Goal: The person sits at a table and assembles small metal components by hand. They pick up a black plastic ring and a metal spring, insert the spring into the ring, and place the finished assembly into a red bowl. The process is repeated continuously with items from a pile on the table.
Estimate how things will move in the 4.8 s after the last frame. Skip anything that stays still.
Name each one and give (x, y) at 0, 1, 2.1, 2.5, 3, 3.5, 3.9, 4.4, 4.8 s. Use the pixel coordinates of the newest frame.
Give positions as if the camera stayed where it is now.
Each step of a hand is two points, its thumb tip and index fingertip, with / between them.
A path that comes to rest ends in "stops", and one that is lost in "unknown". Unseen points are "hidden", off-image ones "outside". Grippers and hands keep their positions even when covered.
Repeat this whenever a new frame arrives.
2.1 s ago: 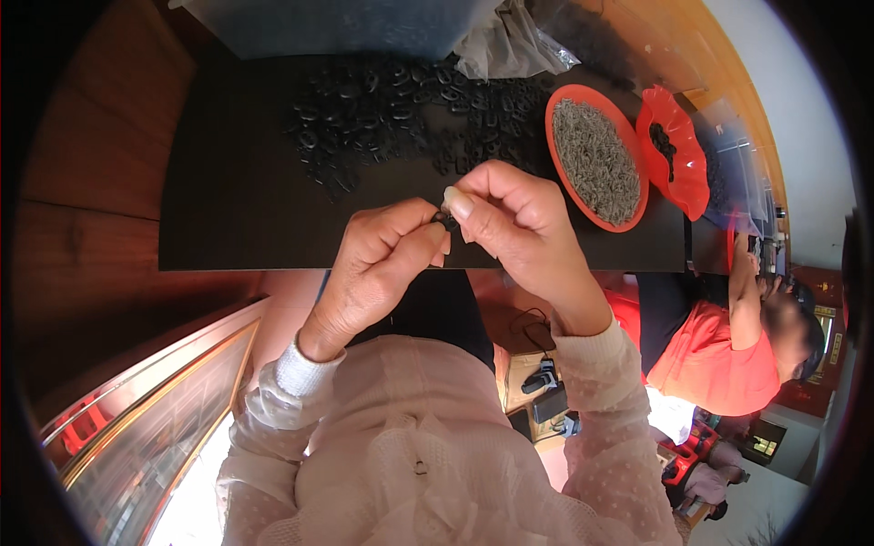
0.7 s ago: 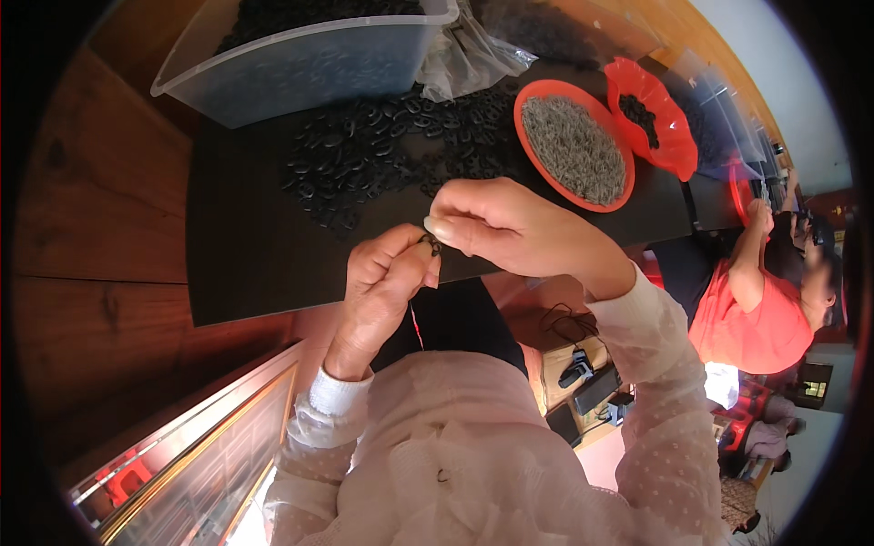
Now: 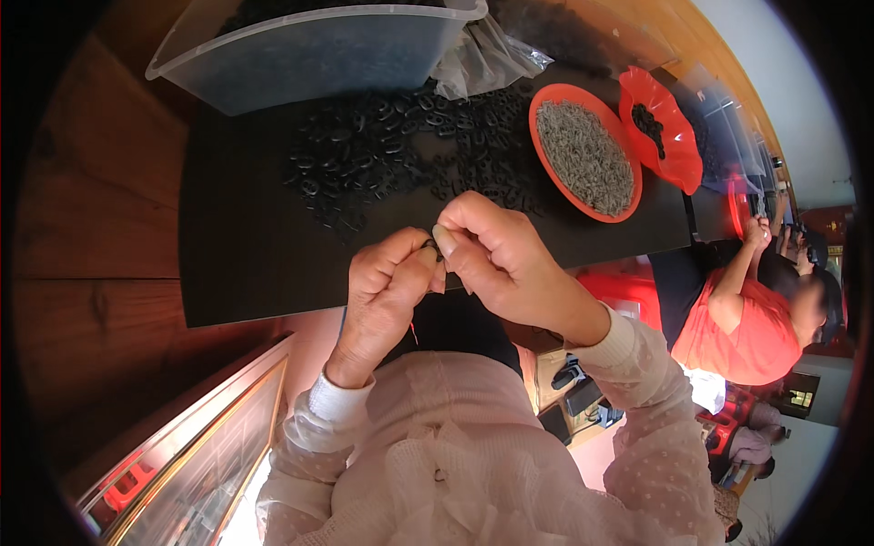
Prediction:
black oval plastic shell: hidden hidden hidden hidden (470, 239) (438, 232) (436, 236) (463, 231) (460, 240)
right hand: (448, 243)/(451, 243) (493, 163)/(495, 159) (458, 143)/(460, 136) (450, 135)/(447, 127) (475, 233)/(472, 238) (443, 239)/(436, 237) (444, 244)/(433, 243) (454, 206)/(472, 240) (446, 221)/(492, 238)

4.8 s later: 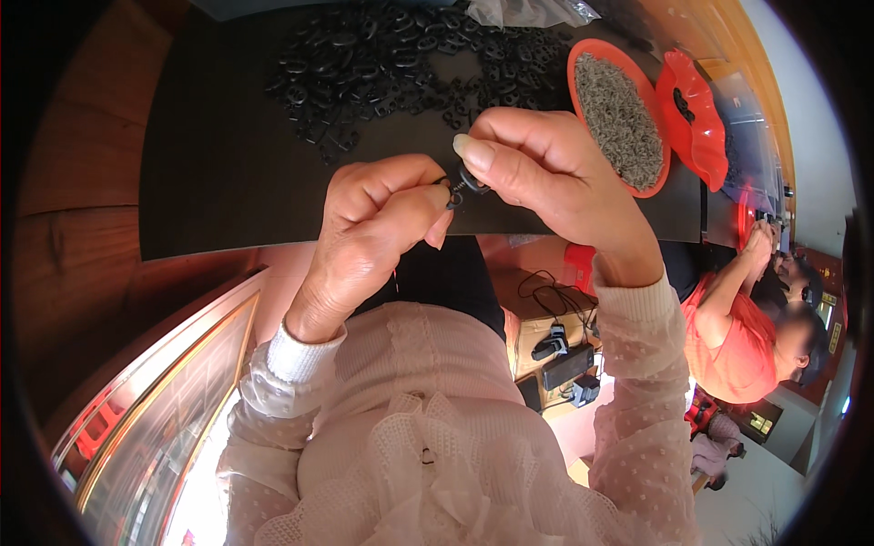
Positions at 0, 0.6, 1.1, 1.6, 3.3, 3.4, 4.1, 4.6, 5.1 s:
black plastic ring insert: (448, 195) (455, 192) (449, 173) (459, 187) hidden hidden hidden hidden hidden
black oval plastic shell: (474, 177) (465, 183) (456, 170) (466, 188) (463, 203) (467, 206) hidden hidden hidden
left hand: (429, 194)/(441, 216) (447, 189)/(454, 215) (437, 178)/(448, 206) (434, 171)/(438, 211) (443, 207)/(425, 227) (446, 204)/(426, 228) (458, 198)/(441, 230) outside (401, 307)/(438, 305)
right hand: (461, 150)/(513, 183) (457, 157)/(504, 177) (442, 169)/(488, 167) (452, 213)/(484, 174) (454, 227)/(483, 210) (459, 227)/(484, 212) (697, 102)/(696, 109) (556, 107)/(558, 98) (518, 136)/(526, 122)

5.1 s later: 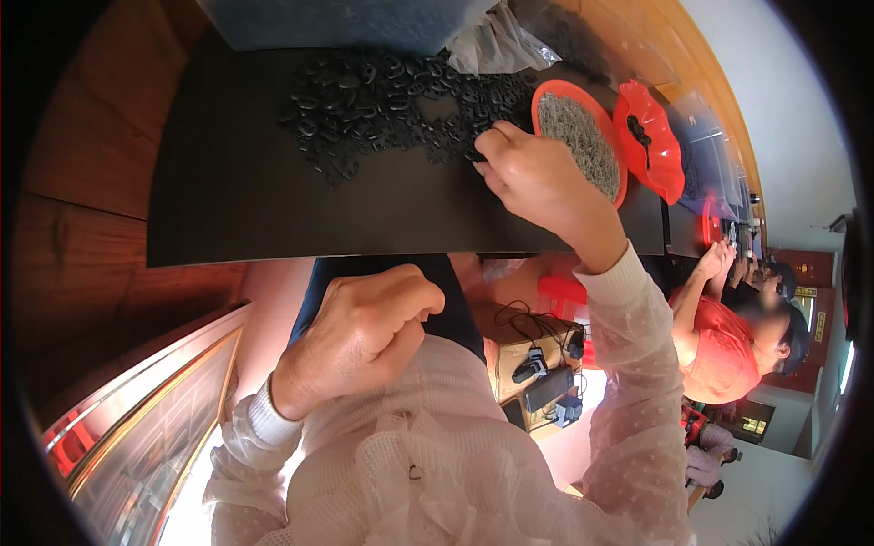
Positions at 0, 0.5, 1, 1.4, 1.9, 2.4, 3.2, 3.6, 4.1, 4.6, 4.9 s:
black plastic ring insert: hidden hidden hidden hidden hidden (404, 176) (426, 203) (424, 204) stops
left hand: (395, 315)/(428, 311) (446, 244)/(429, 251) (440, 234)/(420, 251) (433, 239)/(420, 255) (424, 198)/(429, 207) (399, 184)/(413, 192) (417, 212)/(413, 221) (412, 203)/(415, 225) (407, 202)/(418, 215) stops
right hand: (490, 168)/(497, 156) (465, 135)/(464, 120) (468, 135)/(460, 123) (459, 144)/(459, 138) (449, 160)/(457, 150) (426, 216)/(421, 175) (540, 169)/(532, 159) (574, 158)/(581, 154) (582, 137)/(590, 151) stops

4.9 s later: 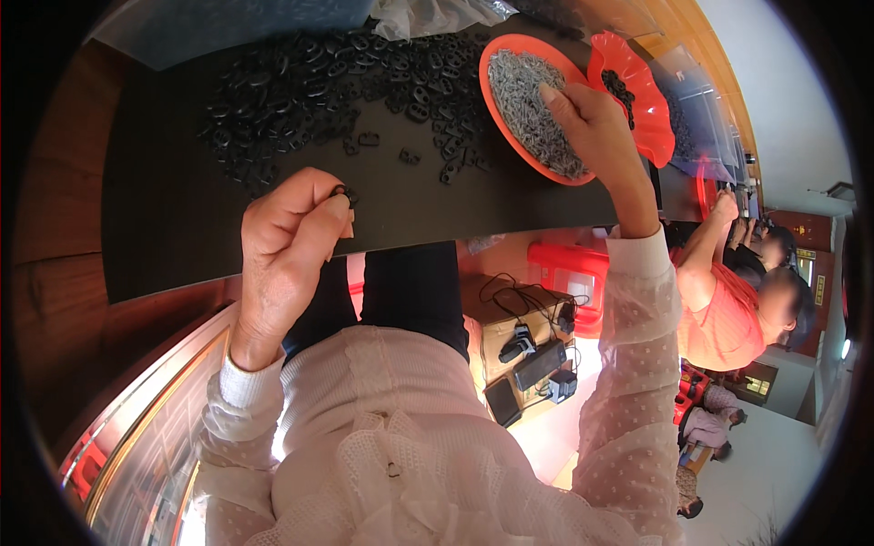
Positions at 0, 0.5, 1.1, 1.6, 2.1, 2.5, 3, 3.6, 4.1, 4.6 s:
right hand: (549, 101)/(563, 108) (542, 106)/(548, 105) (542, 105)/(544, 104) (541, 101)/(553, 108) (534, 91)/(551, 110) (407, 97)/(423, 126) (553, 100)/(550, 99) (555, 110)/(562, 109) (555, 116)/(558, 116) (571, 113)/(574, 109)

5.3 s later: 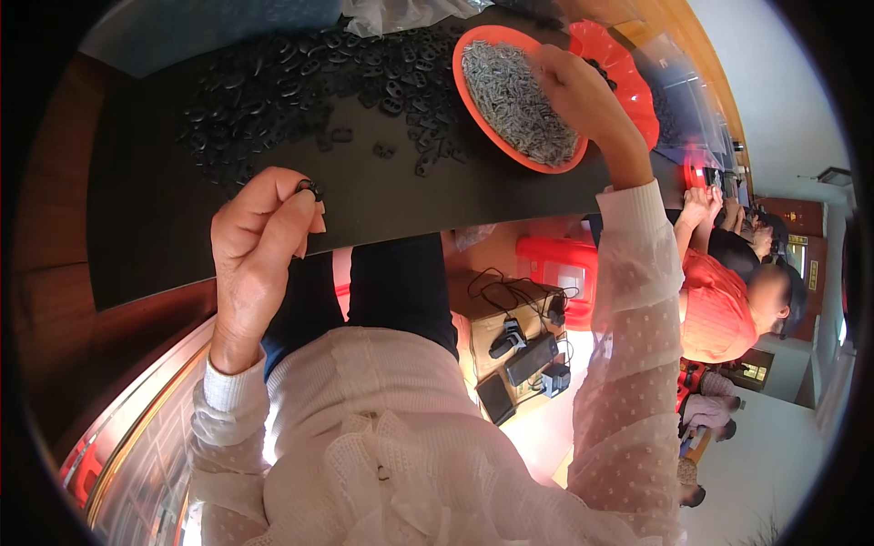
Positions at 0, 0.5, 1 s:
right hand: (541, 73)/(535, 60) (526, 73)/(524, 69) (532, 83)/(535, 79)

